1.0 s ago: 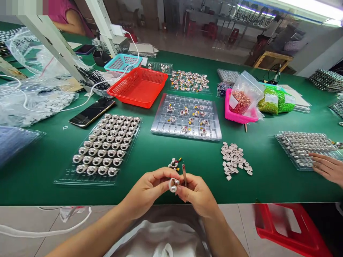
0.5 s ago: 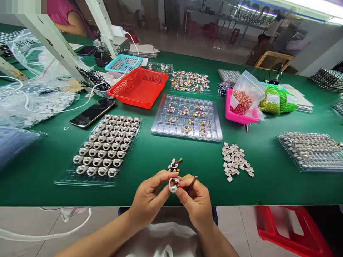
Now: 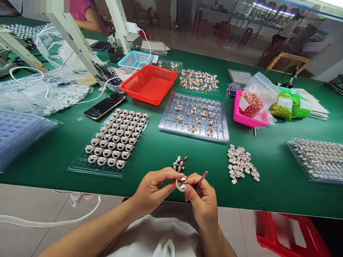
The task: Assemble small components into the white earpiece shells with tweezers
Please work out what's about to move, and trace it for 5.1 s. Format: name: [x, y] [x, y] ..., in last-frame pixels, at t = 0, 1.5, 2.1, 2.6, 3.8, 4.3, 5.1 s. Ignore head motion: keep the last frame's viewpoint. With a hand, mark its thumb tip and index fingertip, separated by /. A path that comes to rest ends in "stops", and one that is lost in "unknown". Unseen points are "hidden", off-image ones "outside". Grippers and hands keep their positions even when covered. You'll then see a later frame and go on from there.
white earpiece shell: [181, 185] [187, 187] [189, 190] [185, 180] [180, 176] stops
metal tweezers: [199, 183] [202, 182] [205, 187] [196, 198] [219, 193] [214, 192] [212, 186]
left hand: [179, 184]/[186, 180] [184, 187]/[191, 184] [188, 189]/[193, 188] [188, 181]/[188, 178] [183, 176]/[183, 175] stops
right hand: [186, 186]/[185, 187] [190, 185]/[191, 184] [192, 189]/[194, 188] [190, 193]/[190, 179] [215, 194]/[212, 185] [208, 193]/[206, 186] [208, 186]/[203, 182]

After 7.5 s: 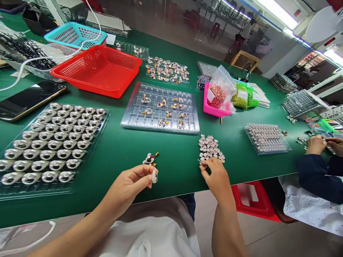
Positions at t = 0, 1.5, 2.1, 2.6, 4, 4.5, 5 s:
white earpiece shell: [155, 176] [142, 176] [145, 184] [147, 187] [143, 180] stops
metal tweezers: [204, 163] [174, 176] [170, 181] [170, 181] [159, 204] [161, 203] [157, 207]
left hand: [155, 177]/[156, 177] [146, 175]/[148, 175] [148, 180]/[151, 180] [146, 183]/[152, 180] [145, 177]/[146, 174] [146, 177]/[147, 174] [148, 177]/[148, 175]
right hand: [204, 166]/[201, 166] [157, 181]/[157, 178] [153, 184]/[152, 180] [153, 186]/[154, 181] [151, 190]/[143, 181] stops

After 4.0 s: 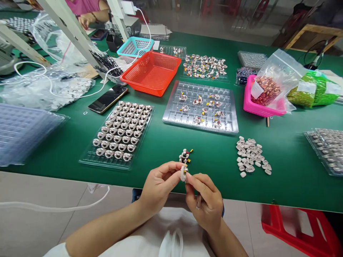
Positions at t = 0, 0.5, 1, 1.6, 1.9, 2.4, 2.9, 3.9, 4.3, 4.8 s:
white earpiece shell: [183, 173] [184, 173] [184, 173] [184, 173] [185, 174] [185, 174] [187, 179] [188, 180] [187, 182] [187, 184]
metal tweezers: [199, 202] [200, 201] [196, 204] [193, 206] [204, 198] [201, 194] [212, 181] [208, 188] [210, 189] [211, 190]
left hand: [185, 171]/[185, 168] [186, 172]/[186, 168] [189, 172]/[188, 170] [188, 172]/[187, 169] [189, 173]/[187, 170] [188, 174]/[188, 171] [189, 177]/[190, 175] [190, 179]/[191, 176] [187, 181]/[192, 177] [184, 181]/[191, 175]
right hand: [189, 185]/[186, 175] [190, 185]/[187, 176] [189, 185]/[187, 176] [189, 186]/[187, 176] [192, 185]/[188, 178] [195, 186]/[191, 182] stops

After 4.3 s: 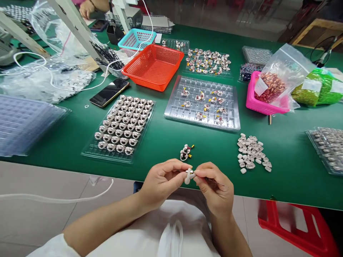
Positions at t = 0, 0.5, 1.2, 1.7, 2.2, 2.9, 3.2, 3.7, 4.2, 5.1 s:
white earpiece shell: [189, 176] [188, 178] [192, 179] [192, 179] [189, 182] [188, 184] [186, 186] [202, 187] [202, 190] [188, 167]
metal tweezers: [211, 183] [212, 184] [211, 176] [210, 176] [207, 180] [205, 184] [203, 189] [216, 182] [220, 189] [193, 173]
left hand: [188, 175]/[193, 171] [185, 174]/[193, 170] [187, 176]/[196, 171] [185, 178]/[199, 172] [184, 179]/[195, 172] [187, 182]/[191, 176] [191, 182]/[186, 173] [201, 211]/[203, 169] [201, 202]/[205, 169] [186, 169]/[187, 170]
right hand: [195, 178]/[195, 176] [194, 179]/[194, 176] [194, 177]/[192, 172] [195, 177]/[192, 173] [192, 180]/[190, 177] [190, 183]/[188, 179] [188, 186]/[184, 177] [198, 187]/[190, 183] [198, 190]/[192, 189] [194, 170]/[187, 162]

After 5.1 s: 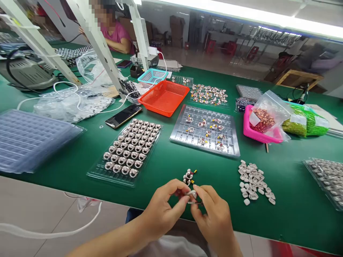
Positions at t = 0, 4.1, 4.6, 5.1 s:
white earpiece shell: [192, 196] [91, 162] [103, 162] [101, 164]
left hand: [190, 197]/[191, 199] [89, 167]/[87, 166] [94, 166]/[105, 164] [96, 169]/[106, 164]

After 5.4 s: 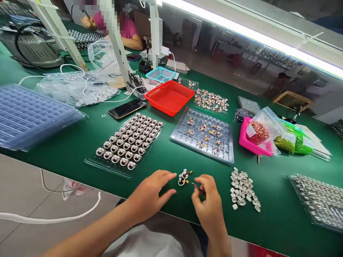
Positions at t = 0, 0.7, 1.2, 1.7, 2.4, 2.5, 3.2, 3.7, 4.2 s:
metal tweezers: [199, 188] [188, 180] [196, 187] [206, 197] [202, 207] [202, 208] [205, 197] [202, 199] [203, 200]
white earpiece shell with yellow tab: [185, 174] [185, 177] [200, 179] [191, 194] [188, 197] stops
left hand: [172, 187]/[177, 175] [178, 184]/[185, 179] [179, 182]/[185, 177] [186, 195]/[190, 192] [189, 200]/[188, 192] [189, 199]/[187, 193] [191, 200]/[189, 195] [188, 195]/[186, 191] [187, 195]/[187, 196]
right hand: [199, 189]/[194, 183] [189, 181]/[187, 180] [206, 179]/[202, 184] [197, 193]/[193, 202] [192, 203]/[188, 198] [192, 204]/[190, 196] [195, 195]/[190, 196] [192, 197]/[187, 198] [192, 198]/[187, 197]

